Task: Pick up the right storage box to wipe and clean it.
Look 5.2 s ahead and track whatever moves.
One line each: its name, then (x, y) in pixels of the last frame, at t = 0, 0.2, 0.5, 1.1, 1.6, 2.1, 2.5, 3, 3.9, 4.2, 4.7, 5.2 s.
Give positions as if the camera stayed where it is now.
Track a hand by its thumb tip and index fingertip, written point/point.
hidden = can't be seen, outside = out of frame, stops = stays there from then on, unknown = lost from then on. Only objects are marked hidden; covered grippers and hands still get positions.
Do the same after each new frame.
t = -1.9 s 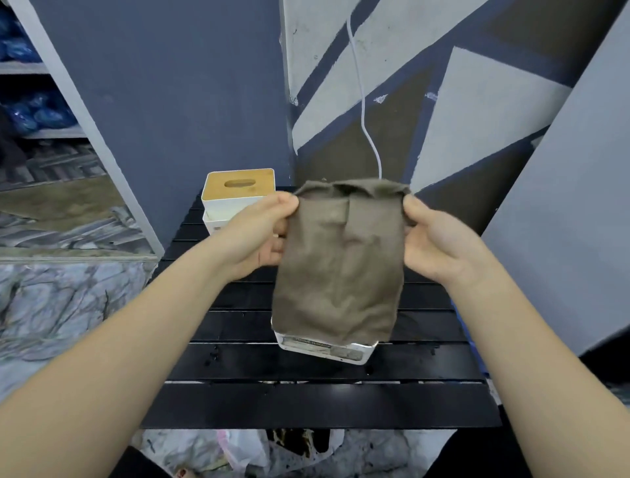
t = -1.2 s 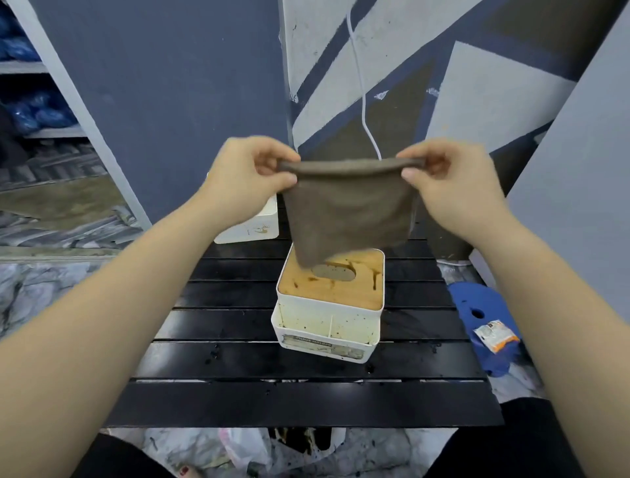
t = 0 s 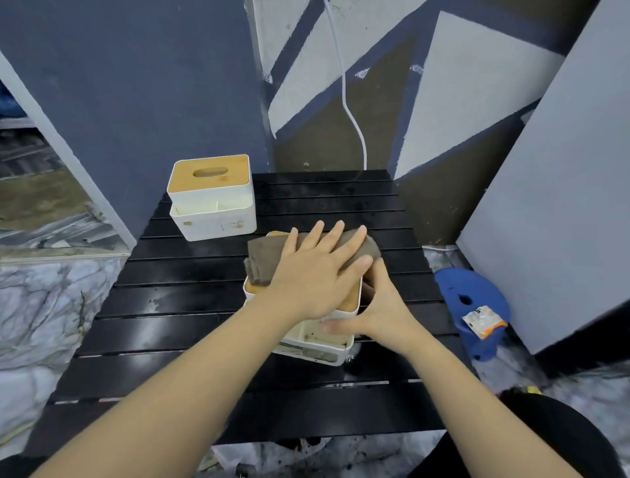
gray-brown cleaning cloth: (285, 254) (283, 260) (274, 274) (265, 278) (238, 317) (202, 371) (286, 233) (302, 214) (218, 267) (187, 296) (230, 316) (232, 303)
white tissue storage box with wooden lid: (310, 301) (303, 299) (303, 297) (301, 298) (303, 296) (284, 298) (294, 303) (258, 288) (282, 298) (276, 304) (268, 303) (246, 305)
left hand: (364, 260)/(366, 227) (359, 274)/(368, 247) (330, 311)/(343, 296) (366, 273)/(378, 242) (274, 225)/(272, 233) (219, 226)/(223, 270) (288, 240)/(276, 214) (299, 215)/(309, 176) (319, 237)/(328, 214) (257, 220)/(273, 216) (225, 245)/(236, 249) (209, 250)/(230, 249)
right hand: (321, 332)/(348, 253) (325, 325)/(348, 254) (323, 331)/(346, 255) (325, 327)/(345, 247) (322, 332)/(348, 253) (311, 321)/(359, 227) (290, 262)/(301, 244) (296, 260)/(317, 242) (292, 328)/(316, 245) (287, 330)/(319, 244) (286, 328)/(319, 244) (252, 351)/(266, 210)

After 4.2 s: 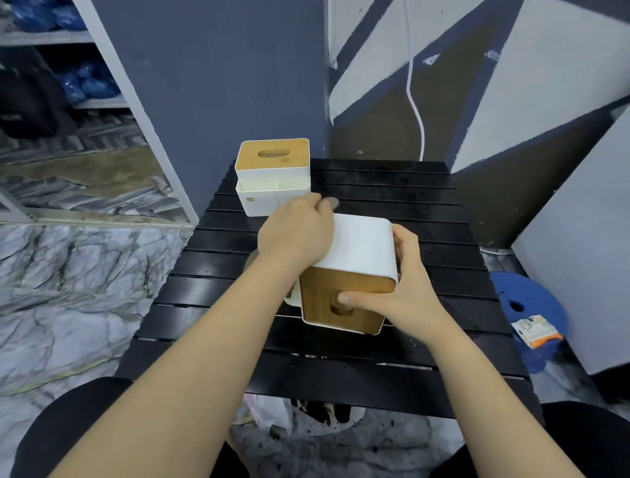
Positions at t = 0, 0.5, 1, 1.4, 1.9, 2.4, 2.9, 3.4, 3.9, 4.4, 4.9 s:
gray-brown cleaning cloth: (253, 261) (288, 284) (289, 273) (288, 189) (292, 254) (276, 264) (286, 323) (237, 221) (350, 249) (332, 270) (336, 246)
white tissue storage box with wooden lid: (345, 271) (341, 269) (333, 269) (322, 250) (338, 284) (337, 282) (336, 283) (336, 282) (340, 287) (336, 286) (330, 283)
left hand: (321, 198)/(334, 196) (289, 219)/(299, 224) (274, 223)/(290, 225) (280, 184)/(299, 180) (390, 238)/(398, 211) (299, 214)/(309, 223) (267, 246)/(294, 265) (206, 226)/(228, 233) (342, 287)/(348, 246) (322, 267)/(356, 231) (306, 245)/(330, 222)
right hand: (342, 302)/(379, 226) (340, 301)/(378, 226) (312, 314)/(333, 188) (288, 276)/(313, 196) (335, 319)/(385, 260) (332, 322)/(385, 254) (329, 320)/(385, 258) (329, 323)/(384, 258) (324, 320)/(384, 257) (333, 321)/(384, 253) (330, 318)/(378, 247)

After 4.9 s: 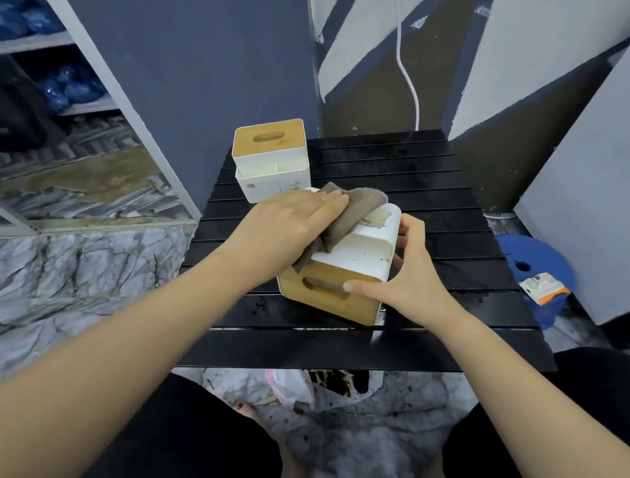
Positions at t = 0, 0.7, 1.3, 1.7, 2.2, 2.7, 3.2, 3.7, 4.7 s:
gray-brown cleaning cloth: (343, 219) (254, 327) (295, 265) (307, 251) (303, 238) (266, 285) (330, 258) (340, 261) (357, 259)
white tissue storage box with wooden lid: (340, 256) (331, 256) (336, 255) (333, 255) (335, 251) (333, 252) (332, 248) stops
left hand: (313, 221)/(334, 197) (247, 305)/(258, 297) (281, 243)/(269, 231) (304, 258)/(301, 236) (292, 244)/(309, 245) (245, 270)/(270, 254) (328, 269)/(322, 255) (353, 287)/(334, 260) (344, 280)/(360, 258)

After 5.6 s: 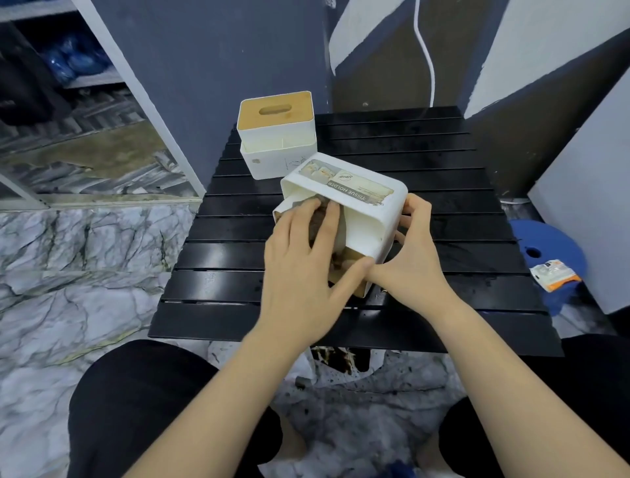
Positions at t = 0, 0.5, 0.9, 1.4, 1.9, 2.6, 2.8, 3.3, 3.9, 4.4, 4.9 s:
gray-brown cleaning cloth: (323, 227) (322, 212) (335, 226) (254, 206) (308, 255) (268, 211) (271, 243) (231, 198) (326, 232) (263, 221) (300, 216)
white tissue storage box with wooden lid: (341, 219) (338, 218) (338, 222) (342, 224) (338, 225) (334, 224) (324, 227) (305, 213) (333, 242) (329, 234) (339, 228)
left hand: (360, 254)/(329, 208) (361, 247)/(372, 242) (312, 258)/(346, 244) (294, 219)/(313, 205) (293, 236)/(323, 224) (242, 235)/(268, 205) (246, 226)/(265, 201) (205, 172)/(215, 147) (360, 176)/(372, 155) (265, 189)/(289, 191) (292, 170)/(305, 187)
right hand: (349, 261)/(389, 198) (350, 253)/(391, 197) (344, 269)/(386, 201) (344, 269)/(386, 199) (342, 270)/(383, 200) (339, 274)/(389, 191) (310, 218)/(363, 146) (280, 214)/(313, 156) (346, 251)/(386, 194) (343, 242)/(381, 190) (372, 194)/(392, 172)

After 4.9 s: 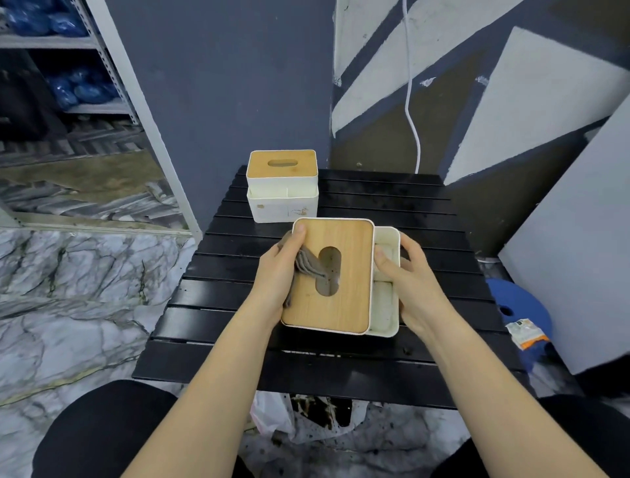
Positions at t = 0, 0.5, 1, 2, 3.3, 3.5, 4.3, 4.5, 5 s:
gray-brown cleaning cloth: (305, 264) (314, 256) (280, 291) (356, 302) (305, 241) (338, 262) (342, 256) (338, 260) (352, 273)
white tissue storage box with wooden lid: (341, 278) (348, 278) (347, 282) (353, 280) (336, 289) (353, 289) (365, 280) (365, 288) (390, 287)
left hand: (303, 222)/(311, 237) (314, 227)/(319, 237) (267, 276)/(279, 268) (343, 313)/(372, 304) (305, 218)/(318, 228) (350, 241)/(360, 226) (332, 236)/(330, 211) (330, 242)/(339, 228) (351, 266)/(345, 251)
right hand: (373, 250)/(389, 231) (345, 256)/(364, 225) (342, 258)/(362, 226) (344, 322)/(398, 227) (347, 302)/(342, 273) (353, 275)/(350, 269) (371, 234)/(364, 203) (353, 248)/(356, 219) (407, 243)/(401, 216)

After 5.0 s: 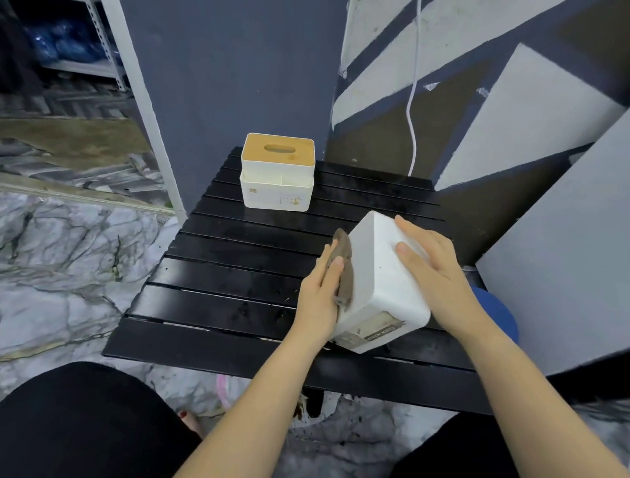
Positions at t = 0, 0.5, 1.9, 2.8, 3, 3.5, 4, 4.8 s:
gray-brown cleaning cloth: (342, 266) (396, 250) (344, 310) (324, 276) (310, 306) (300, 269) (294, 266) (276, 324)
white tissue storage box with wooden lid: (379, 284) (377, 284) (371, 267) (358, 283) (352, 284) (357, 286) (344, 278) (343, 295)
left hand: (342, 259)/(336, 244) (415, 242)/(422, 225) (320, 299)/(292, 287) (340, 304)/(341, 262) (344, 333)/(301, 284) (319, 271)/(287, 232) (287, 257)/(292, 227) (304, 241)/(315, 232)
right hand: (401, 241)/(398, 214) (408, 245)/(400, 223) (377, 236)/(382, 213) (377, 237)/(369, 217) (372, 235)/(369, 219) (343, 277)/(397, 201) (327, 271)/(373, 210) (307, 306)/(309, 241)

